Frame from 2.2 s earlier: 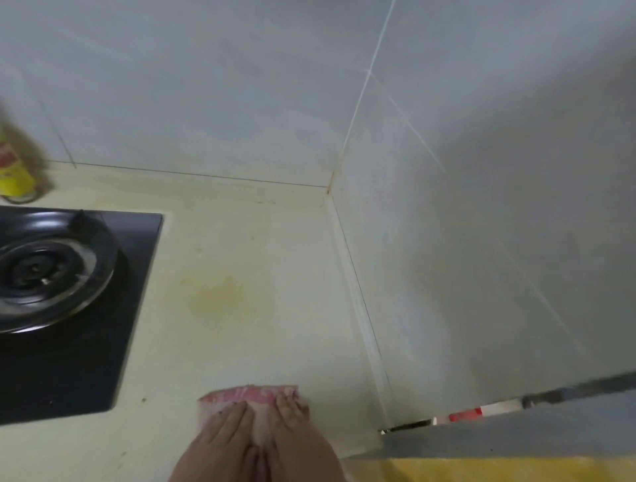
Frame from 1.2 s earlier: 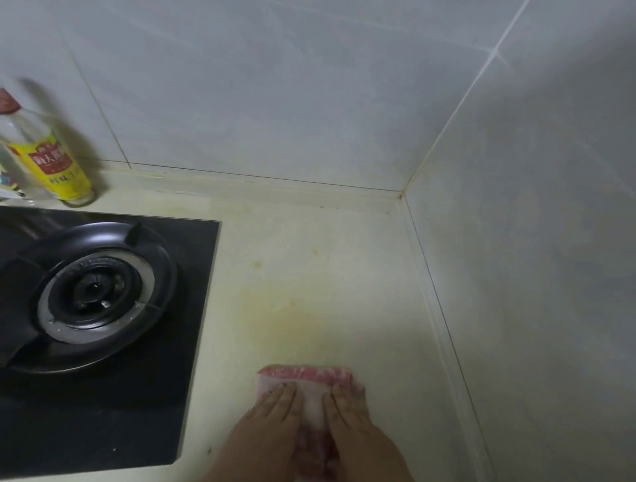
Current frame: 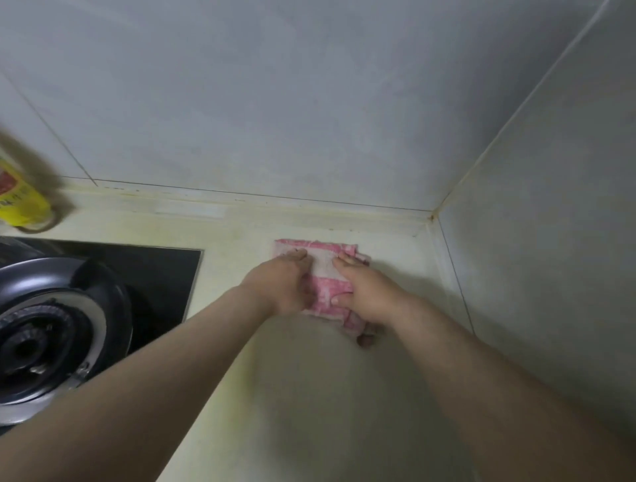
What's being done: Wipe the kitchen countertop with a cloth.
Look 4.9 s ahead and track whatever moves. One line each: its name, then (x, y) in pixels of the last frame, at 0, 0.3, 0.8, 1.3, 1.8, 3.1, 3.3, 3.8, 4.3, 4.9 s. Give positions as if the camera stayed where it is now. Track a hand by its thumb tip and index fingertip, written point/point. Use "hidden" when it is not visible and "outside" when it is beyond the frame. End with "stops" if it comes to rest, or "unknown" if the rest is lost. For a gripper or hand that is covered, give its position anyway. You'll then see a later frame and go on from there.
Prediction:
pink and white cloth: (326, 283) (324, 257) (315, 281) (303, 353) (284, 463) outside outside outside outside outside
left hand: (316, 293)/(311, 247) (315, 267)/(309, 238) (306, 293)/(303, 258) (291, 371)/(289, 325) outside/(272, 400) outside outside outside outside outside
right hand: (332, 297)/(335, 252) (329, 267)/(332, 228) (323, 296)/(325, 250) (311, 370)/(316, 315) outside/(298, 406) outside outside outside outside outside

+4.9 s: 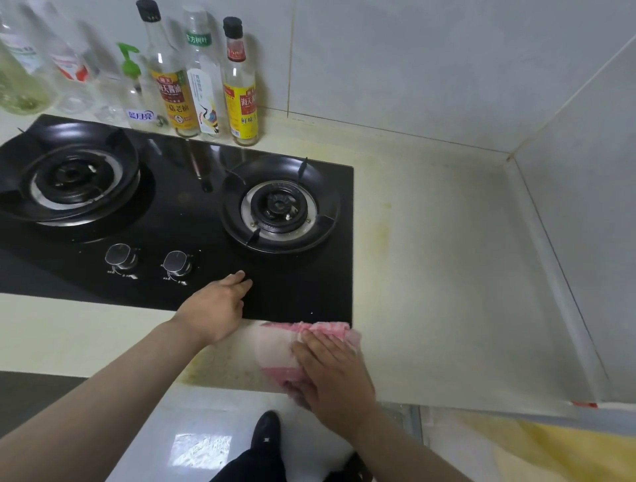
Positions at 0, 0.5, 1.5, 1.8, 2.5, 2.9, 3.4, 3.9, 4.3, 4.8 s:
pink and white cloth: (309, 359) (367, 361) (403, 353) (390, 317) (387, 251) (392, 282) (383, 225) (379, 208) (391, 258) (389, 229)
left hand: (240, 296)/(250, 271) (239, 299)/(249, 272) (328, 311)/(328, 277) (337, 305)/(336, 273) (347, 289)/(342, 260) (349, 290)/(344, 261) (350, 286)/(347, 258) (350, 283)/(348, 255) (355, 282)/(353, 251) (364, 283)/(358, 256)
right hand: (289, 378)/(298, 348) (346, 373)/(353, 350) (387, 358)/(393, 327) (376, 320)/(377, 298) (373, 249)/(372, 227) (379, 292)/(376, 268) (368, 221)/(367, 202) (366, 203)/(368, 187) (376, 268)/(376, 250) (376, 237)/(376, 222)

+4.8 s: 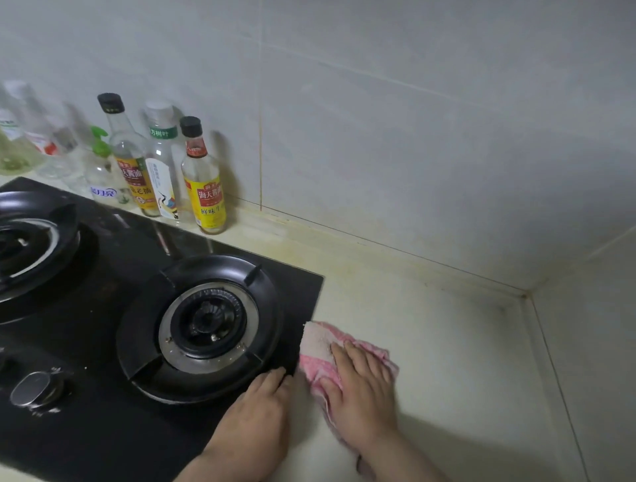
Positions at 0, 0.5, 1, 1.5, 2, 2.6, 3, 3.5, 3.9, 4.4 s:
pink and white cloth: (347, 373) (351, 290) (343, 279) (436, 312) (423, 315) (437, 310) (490, 330) (438, 297) (369, 281) (363, 291)
left hand: (285, 461)/(293, 408) (319, 382)/(316, 352) (320, 378)/(317, 341) (324, 373)/(316, 342) (326, 372)/(316, 331) (321, 379)/(308, 354) (324, 381)/(311, 353) (328, 379)/(317, 352) (324, 382)/(314, 355) (331, 384)/(319, 352)
right hand: (325, 384)/(334, 357) (336, 282)/(341, 263) (326, 272)/(330, 256) (420, 303)/(424, 288) (403, 304)/(411, 294) (422, 303)/(430, 287) (486, 311)/(484, 307) (435, 272)/(443, 277) (365, 261)/(372, 253) (359, 280)/(364, 268)

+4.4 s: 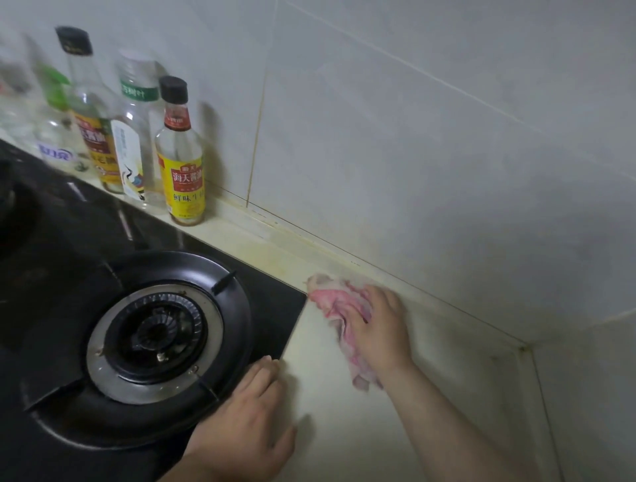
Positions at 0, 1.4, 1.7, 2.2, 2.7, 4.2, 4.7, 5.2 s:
pink and white cloth: (350, 320) (287, 278) (325, 301) (330, 301) (362, 323) (362, 402) (347, 405) outside
left hand: (297, 436)/(289, 390) (295, 423)/(292, 364) (295, 422)/(287, 356) (296, 423)/(289, 366) (297, 424)/(292, 357) (296, 419)/(290, 368) (292, 424)/(287, 373) (291, 457)/(293, 400)
right hand: (348, 306)/(355, 293) (287, 261)/(296, 272) (322, 282)/(331, 290) (313, 289)/(313, 275) (343, 316)/(345, 298) (337, 399)/(338, 369) (322, 398)/(325, 368) outside

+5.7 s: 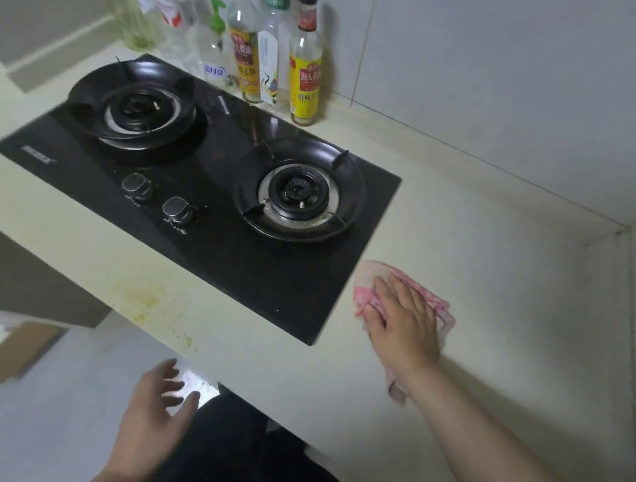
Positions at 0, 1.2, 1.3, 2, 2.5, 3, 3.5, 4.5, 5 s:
pink and white cloth: (400, 313) (328, 437) (330, 434) (231, 346) (191, 321) (181, 313) (140, 286) (66, 235) (29, 213)
left hand: (206, 391)/(193, 358) (178, 377)/(158, 335) (171, 377)/(157, 335) (136, 368)/(157, 336) (142, 352)/(149, 338) (141, 330)/(141, 342) (101, 303)/(98, 310) (32, 252)/(42, 261) (1, 232)/(2, 237)
right hand: (370, 309)/(378, 281) (303, 437)/(343, 387) (294, 431)/(335, 378) (198, 373)/(199, 314) (161, 346)/(156, 295) (160, 321)/(159, 278) (117, 292)/(121, 255) (32, 237)/(42, 207) outside/(6, 186)

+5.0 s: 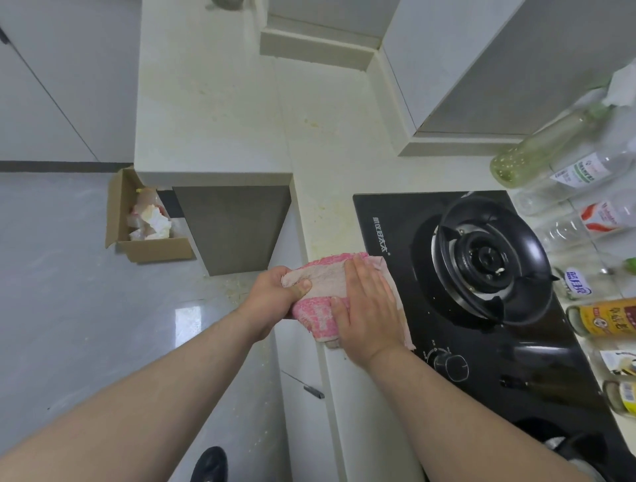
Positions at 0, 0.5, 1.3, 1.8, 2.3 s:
pink and white cloth: (346, 298) (332, 245) (316, 179) (323, 178) (350, 183)
left hand: (306, 282)/(302, 284) (297, 234)/(293, 236) (288, 181)/(290, 185) (331, 162)/(310, 155) (378, 189)/(372, 170)
right hand: (338, 295)/(350, 258) (323, 237)/(335, 207) (309, 168)/(317, 144) (369, 211)/(386, 193) (398, 216)/(415, 213)

